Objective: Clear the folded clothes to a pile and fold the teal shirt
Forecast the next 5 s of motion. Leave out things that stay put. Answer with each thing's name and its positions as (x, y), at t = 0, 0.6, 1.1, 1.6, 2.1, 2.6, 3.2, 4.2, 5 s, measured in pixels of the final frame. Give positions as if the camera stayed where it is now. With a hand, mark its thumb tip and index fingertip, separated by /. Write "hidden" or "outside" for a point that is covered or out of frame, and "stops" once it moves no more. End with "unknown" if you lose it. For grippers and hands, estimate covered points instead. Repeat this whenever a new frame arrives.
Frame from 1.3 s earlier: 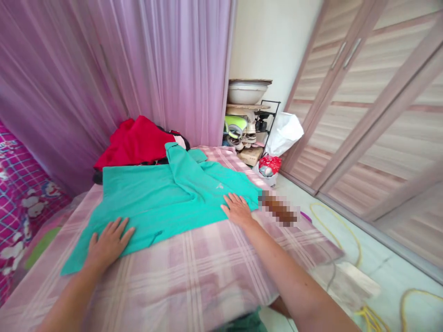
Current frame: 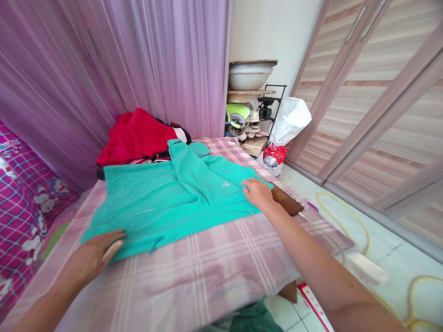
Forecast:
left hand: (126, 245)/(129, 234) (166, 216)/(165, 206) (166, 215)/(166, 205) (166, 213)/(166, 203) (168, 210)/(168, 201) (199, 217)/(192, 204) (181, 227)/(178, 212) (130, 219)/(129, 222) (141, 231)/(141, 218)
right hand: (244, 188)/(241, 185) (200, 166)/(201, 167) (202, 171)/(204, 163) (229, 194)/(228, 186) (230, 204)/(227, 195) (228, 203)/(226, 195) (203, 209)/(202, 199) (196, 199)/(196, 198) (191, 220)/(188, 211)

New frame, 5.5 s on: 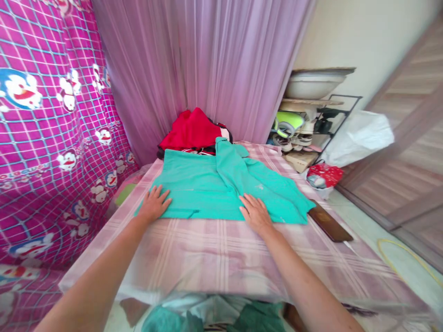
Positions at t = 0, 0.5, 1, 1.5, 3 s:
left hand: (169, 200)/(169, 191) (159, 189)/(159, 190) (162, 188)/(155, 189) (157, 188)/(154, 189) (150, 202)/(144, 207)
right hand: (243, 207)/(240, 198) (267, 208)/(266, 201) stops

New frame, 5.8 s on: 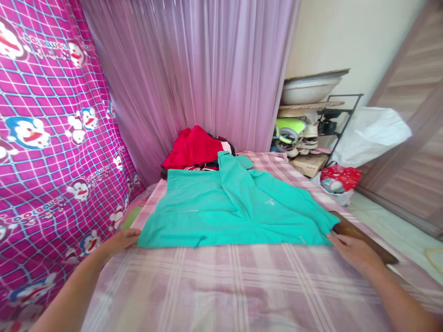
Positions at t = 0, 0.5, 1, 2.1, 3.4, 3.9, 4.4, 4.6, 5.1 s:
left hand: (145, 236)/(141, 242) (143, 229)/(142, 231) (183, 222)/(179, 211) (175, 222)/(175, 211) (190, 190)/(188, 187) (225, 157)/(217, 158) (216, 142)/(214, 140) (215, 137)/(212, 135) (171, 172)/(172, 173)
right hand: (329, 232)/(326, 238) (333, 230)/(334, 235) (262, 223)/(262, 212) (322, 223)/(317, 219) (297, 224)/(299, 231) (298, 221)/(299, 230) (297, 220)/(299, 225) (299, 224)/(303, 216) (303, 227)/(302, 225)

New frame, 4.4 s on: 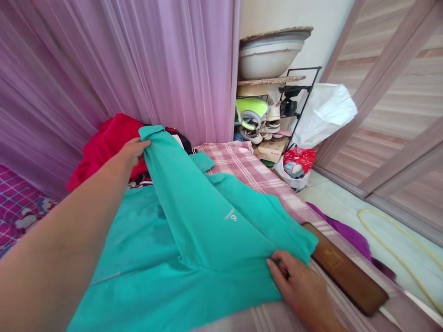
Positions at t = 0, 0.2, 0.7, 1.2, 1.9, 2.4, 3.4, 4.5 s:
teal long-sleeved shirt: (173, 249) (171, 254) (162, 258) (176, 249) (173, 255) (169, 256) (161, 271) (138, 265)
left hand: (151, 142)/(150, 140) (140, 137)/(140, 134) outside/(39, 230) (44, 309)/(52, 285) (37, 313)/(55, 285) (113, 297)/(114, 267) (69, 324)/(64, 290) outside/(72, 298)
right hand: (269, 260)/(271, 260) (272, 256)/(275, 238) (277, 268)/(275, 257) (273, 256)/(271, 250) (267, 247)/(264, 231) (151, 293)/(158, 259) (112, 281)/(108, 283) (85, 276)/(93, 278)

